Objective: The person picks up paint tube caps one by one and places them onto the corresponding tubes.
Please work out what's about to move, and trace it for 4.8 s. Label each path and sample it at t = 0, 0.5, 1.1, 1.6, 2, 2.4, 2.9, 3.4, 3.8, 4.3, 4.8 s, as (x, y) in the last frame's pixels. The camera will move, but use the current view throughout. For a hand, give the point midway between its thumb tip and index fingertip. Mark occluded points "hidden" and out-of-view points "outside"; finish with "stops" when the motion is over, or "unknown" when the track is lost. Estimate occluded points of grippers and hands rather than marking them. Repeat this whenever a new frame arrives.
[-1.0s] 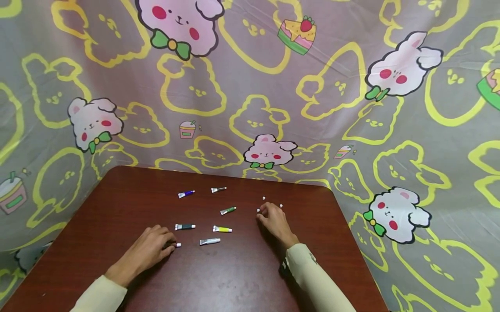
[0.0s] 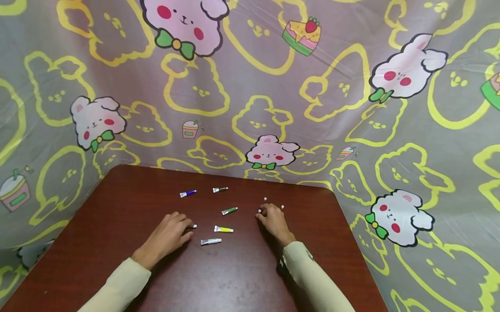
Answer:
small white tube cap: (260, 211) (260, 211) (260, 211) (258, 214) (257, 216) (257, 217) (257, 221) (256, 223) (256, 225) (255, 226) (252, 229)
left hand: (191, 231) (202, 223) (209, 218) (215, 213) (218, 211) (219, 211) (224, 210) (229, 209) stops
right hand: (258, 213) (259, 212) (259, 213) (259, 215) (258, 217) (258, 220) (257, 224) (255, 226) (255, 227) (254, 228) (251, 231)

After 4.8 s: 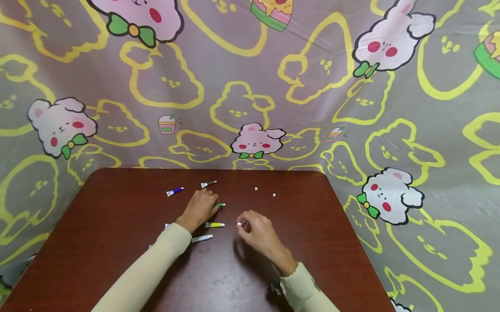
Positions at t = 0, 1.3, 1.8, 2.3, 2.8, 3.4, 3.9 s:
green paint tube: (220, 205) (201, 222) (198, 233) (196, 245) (197, 249) stops
small white tube cap: (239, 224) (226, 237) (221, 241) (213, 246) (209, 249) stops
left hand: (216, 206) (199, 225) (196, 236) (192, 247) (194, 251) (196, 254) (200, 252)
right hand: (239, 227) (225, 239) (219, 244) (212, 248) (208, 251) stops

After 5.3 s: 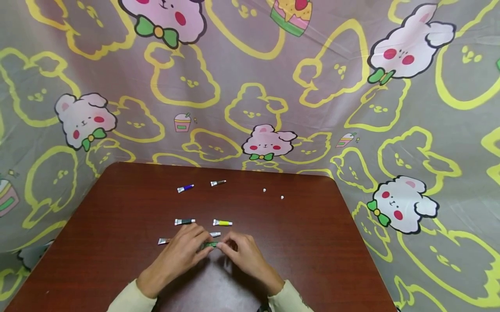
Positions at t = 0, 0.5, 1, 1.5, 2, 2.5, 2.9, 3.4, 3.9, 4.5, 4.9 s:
green paint tube: (210, 244) (212, 245) (211, 246) (213, 246) (213, 247) (214, 247) (215, 249) (233, 250) (244, 250) stops
small white tube cap: (220, 244) (220, 244) (221, 246) (222, 245) (222, 246) (223, 246) (224, 248) (241, 250) (250, 251) stops
left hand: (211, 247) (211, 248) (211, 249) (213, 249) (213, 248) (213, 249) (214, 251) (231, 253) (241, 252) (240, 252) (234, 244)
right hand: (219, 247) (216, 247) (219, 249) (220, 247) (221, 248) (221, 248) (233, 235) (253, 217) (265, 205) (274, 197) (275, 198)

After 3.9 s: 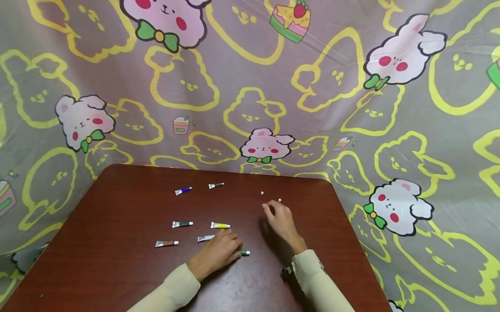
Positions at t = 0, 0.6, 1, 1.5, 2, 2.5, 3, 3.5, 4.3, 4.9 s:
small white tube cap: (280, 200) hidden hidden hidden hidden hidden hidden hidden hidden (271, 205)
left hand: (239, 255) (238, 254) (232, 247) (217, 229) (201, 213) (190, 199) (180, 195) (183, 194) (182, 193) (185, 197)
right hand: (263, 207) (272, 200) (273, 200) (275, 201) (276, 200) (278, 201) (276, 201) (278, 201) (275, 203) (271, 206)

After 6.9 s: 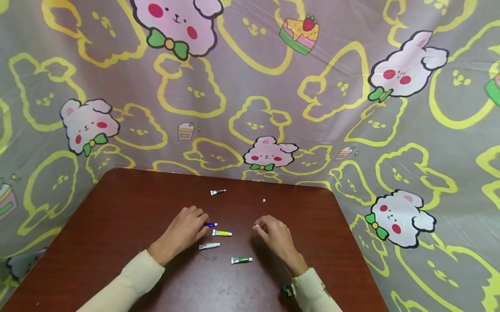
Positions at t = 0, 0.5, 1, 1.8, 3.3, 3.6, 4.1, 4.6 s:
blue paint tube: (210, 224) (213, 229) (218, 234) (223, 243) (227, 255) (228, 254) stops
small white tube cap: (256, 226) (252, 232) (249, 236) (242, 245) (235, 255) (235, 254) hidden hidden
left hand: (207, 225) (210, 230) (214, 236) (219, 243) (224, 256) stops
right hand: (254, 228) (249, 233) (246, 238) (240, 246) (233, 258) (236, 257) stops

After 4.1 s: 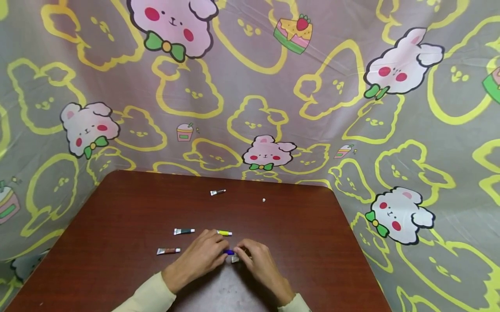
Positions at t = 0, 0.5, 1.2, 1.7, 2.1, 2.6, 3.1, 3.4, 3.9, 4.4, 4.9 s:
blue paint tube: (229, 252) (229, 250) (230, 251) (231, 251) (231, 250) (232, 252) (230, 256) (226, 262) (225, 270) (224, 278) (224, 281)
small white tube cap: hidden hidden hidden hidden hidden (239, 252) (237, 256) (233, 262) (232, 271) (230, 279) (230, 282)
left hand: (226, 253) (226, 252) (227, 253) (228, 253) (229, 252) (228, 254) (226, 258) (224, 263) (223, 272) (220, 279) (220, 282)
right hand: (234, 252) (236, 253) (236, 253) (237, 254) (237, 251) (238, 256) (238, 255) (245, 244) (251, 231) (251, 224) (256, 216)

